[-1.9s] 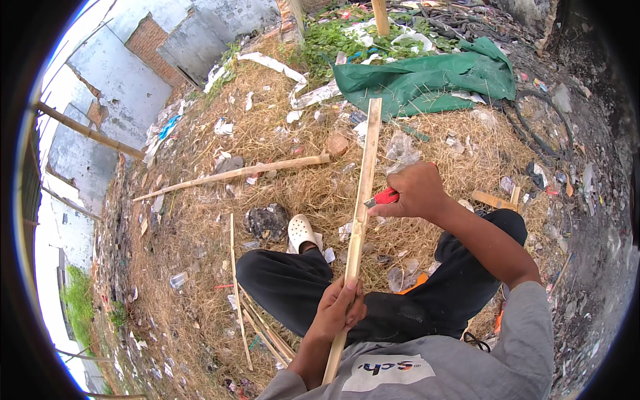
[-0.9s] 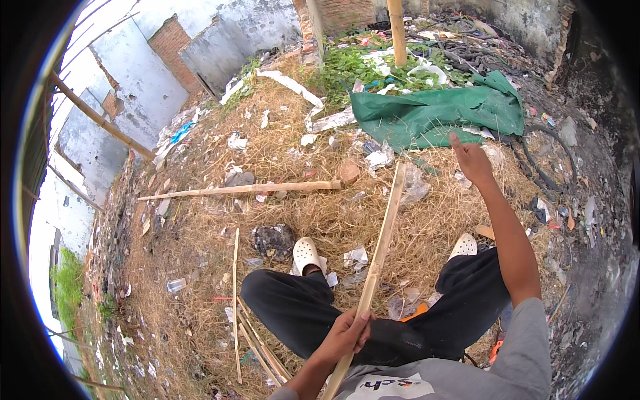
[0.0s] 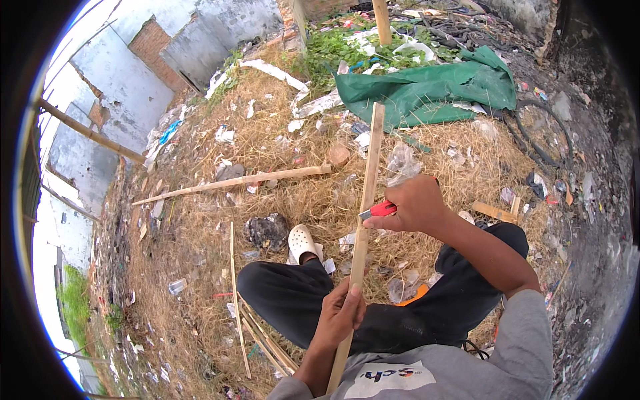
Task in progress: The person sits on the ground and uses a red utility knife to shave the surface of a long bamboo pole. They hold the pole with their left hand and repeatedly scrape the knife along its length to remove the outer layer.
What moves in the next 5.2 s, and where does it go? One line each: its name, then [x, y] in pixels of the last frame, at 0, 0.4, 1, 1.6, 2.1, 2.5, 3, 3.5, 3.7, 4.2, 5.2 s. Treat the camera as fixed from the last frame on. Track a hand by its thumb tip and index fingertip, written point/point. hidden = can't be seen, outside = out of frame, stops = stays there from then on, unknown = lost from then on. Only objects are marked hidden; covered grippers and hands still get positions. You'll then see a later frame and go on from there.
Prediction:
long split bamboo strip: [360, 250] [359, 251] [367, 257] [354, 255] [360, 256] [370, 259] [374, 271] [368, 263] [368, 263] [374, 275] [358, 269]
red utility knife: [384, 209] [386, 193] [395, 180] [393, 213] [383, 226] [397, 186] [405, 186] [394, 190] [396, 183] [414, 151] [377, 230]
left hand: [356, 286]/[365, 271] [358, 286]/[367, 272] [367, 298]/[374, 282] [351, 295]/[358, 278] [354, 293]/[366, 278] [361, 300]/[373, 287] [361, 314]/[375, 302] [359, 305]/[373, 294] [359, 307]/[374, 297] [362, 318]/[377, 309] [350, 305]/[361, 289]
right hand: [369, 229]/[402, 209] [371, 210]/[405, 193] [381, 183]/[413, 174] [377, 230]/[408, 211] [369, 246]/[403, 218] [377, 207]/[408, 191] [387, 197]/[416, 188] [379, 207]/[411, 189] [382, 197]/[413, 180] [398, 156]/[426, 151] [364, 243]/[399, 224]

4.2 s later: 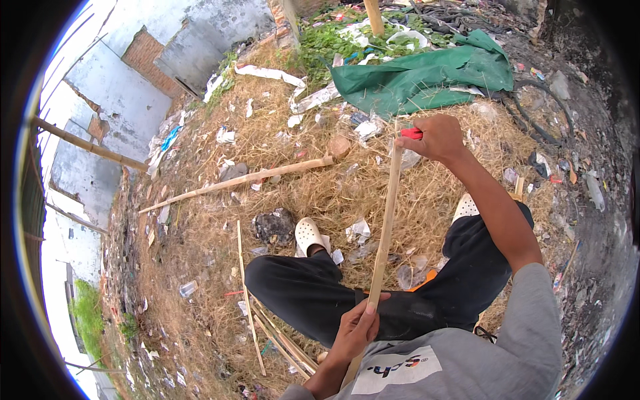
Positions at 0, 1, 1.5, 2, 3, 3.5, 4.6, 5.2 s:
long split bamboo strip: [381, 260] [364, 254] [365, 256] [390, 270] [362, 253] [363, 254] [344, 259] [358, 250]
red utility knife: [412, 134] [380, 214] [383, 212] [445, 118] [386, 216] [393, 187] [431, 138] [383, 215]
left hand: [371, 303]/[386, 294] [358, 290]/[368, 275] [361, 298]/[367, 281] [367, 318]/[382, 307] [351, 289]/[371, 297] [353, 288]/[371, 297] [339, 297]/[354, 310] [347, 283]/[356, 300]
right hand: [397, 140]/[425, 134] [368, 228]/[403, 206] [371, 223]/[405, 202] [417, 116]/[442, 136] [371, 229]/[405, 211] [379, 205]/[410, 186] [409, 136]/[435, 153] [370, 229]/[403, 206]

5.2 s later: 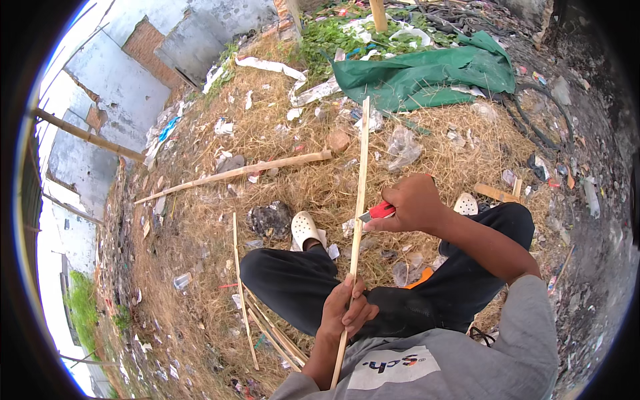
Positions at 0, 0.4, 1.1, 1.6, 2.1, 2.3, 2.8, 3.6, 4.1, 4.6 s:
long split bamboo strip: [356, 245] [365, 253] [369, 256] [360, 268] [354, 254] [360, 254] [369, 257] [351, 253] [354, 250] [357, 251]
red utility knife: [382, 210] [393, 183] [402, 157] [423, 138] [388, 201] [389, 194] [408, 155] [377, 220] [382, 205] [390, 174]
left hand: [344, 278]/[352, 295] [352, 286]/[362, 304] [353, 297]/[361, 317] [347, 311]/[358, 326] [349, 292]/[358, 304] [354, 293]/[363, 305] [359, 303]/[368, 315] [350, 292]/[357, 305] [355, 291]/[360, 302] [358, 296]/[360, 305]
right hand: [369, 224]/[402, 202] [377, 192]/[410, 182] [386, 171]/[417, 160] [406, 143]/[431, 150] [371, 223]/[401, 205] [372, 217]/[404, 199] [390, 170]/[418, 159] [364, 233]/[394, 213] [368, 220]/[402, 199] [375, 192]/[408, 175]

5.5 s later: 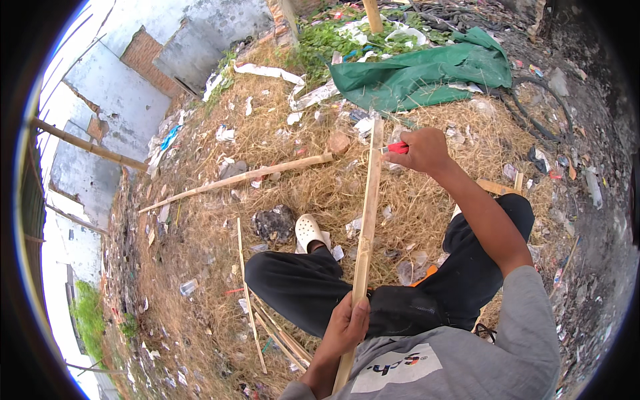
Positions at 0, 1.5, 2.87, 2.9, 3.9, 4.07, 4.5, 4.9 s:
long split bamboo strip: [364, 252] [356, 250] [362, 248] [365, 248] [366, 251] [364, 252] [398, 268] [356, 257]
red utility knife: [398, 148] [382, 212] [391, 202] [395, 193] [394, 182] [391, 180] [390, 201] [389, 222]
left hand: [364, 300]/[367, 310] [355, 292]/[364, 302] [363, 291]/[370, 299] [365, 291]/[371, 299] [366, 293]/[372, 301] [364, 292]/[370, 300] [380, 321]/[383, 330] [357, 295]/[366, 302]
right hand: [384, 156]/[408, 148] [368, 225]/[397, 207] [377, 215]/[406, 199] [378, 209]/[408, 195] [380, 203]/[410, 180] [378, 202]/[408, 178] [425, 101]/[442, 124] [376, 234]/[404, 214]

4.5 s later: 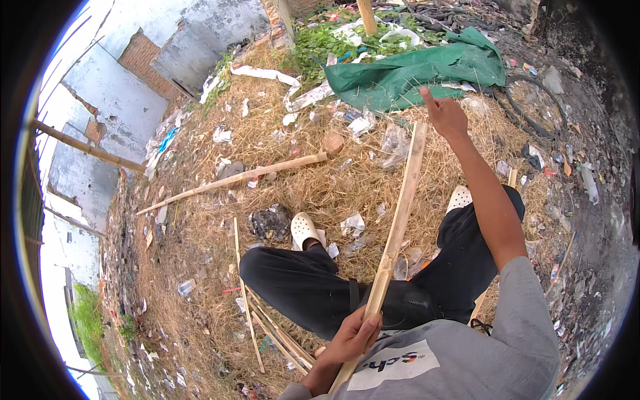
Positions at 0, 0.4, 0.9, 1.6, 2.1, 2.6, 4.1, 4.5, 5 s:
long split bamboo strip: [389, 260] [347, 248] [350, 242] [350, 248] [351, 245] [352, 248] [351, 246] [354, 246] [351, 251]
red utility knife: [380, 195] [379, 215] [374, 202] [372, 216] [377, 181] [383, 163] [380, 182] [379, 191] [375, 206]
left hand: [372, 312]/[375, 322] [349, 286]/[358, 293] [349, 276]/[360, 286] [352, 282]/[360, 291] [353, 277]/[359, 285] [354, 282]/[359, 292] [347, 276]/[359, 288] [352, 276]/[362, 288] [351, 285]/[361, 295]
right hand: [415, 99]/[432, 121] [366, 226]/[394, 207] [362, 212]/[394, 195] [360, 220]/[389, 203] [363, 197]/[392, 181] [368, 176]/[397, 164] [362, 203]/[390, 193] [364, 200]/[392, 191] [361, 210]/[389, 200]

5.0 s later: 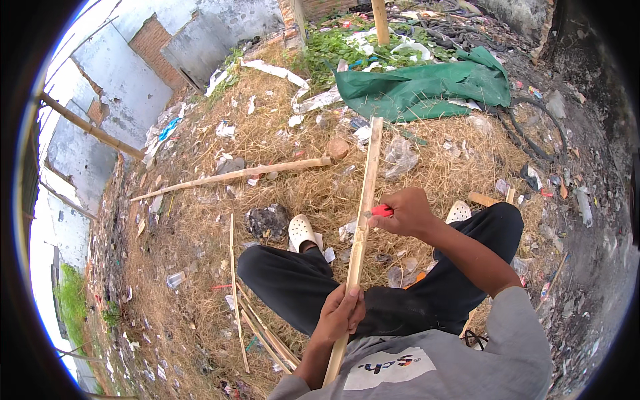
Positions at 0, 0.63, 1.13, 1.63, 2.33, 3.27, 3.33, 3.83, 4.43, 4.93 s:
long split bamboo strip: [357, 254] [371, 267] [362, 256] [366, 260] [353, 257] [356, 255] [356, 254] [364, 261] [355, 248] [388, 211]
red utility knife: [382, 211] [417, 148] [389, 198] [406, 156] [381, 205] [385, 186] [384, 186] [407, 146] [388, 178] [429, 112]
left hand: [355, 287]/[364, 299] [363, 305]/[367, 316] [356, 294]/[363, 305] [361, 302]/[367, 312] [354, 295]/[357, 306] [357, 296]/[358, 306] [357, 296]/[358, 306] [364, 305]/[365, 313] [356, 272]/[360, 284] [355, 295]/[368, 297]
right hand: [369, 214]/[396, 206] [397, 157]/[416, 164] [374, 212]/[401, 199] [390, 163]/[413, 161] [367, 213]/[393, 205] [370, 201]/[398, 190] [370, 199]/[398, 188] [391, 150]/[415, 152] [369, 180]/[387, 195] [407, 96]/[423, 113]

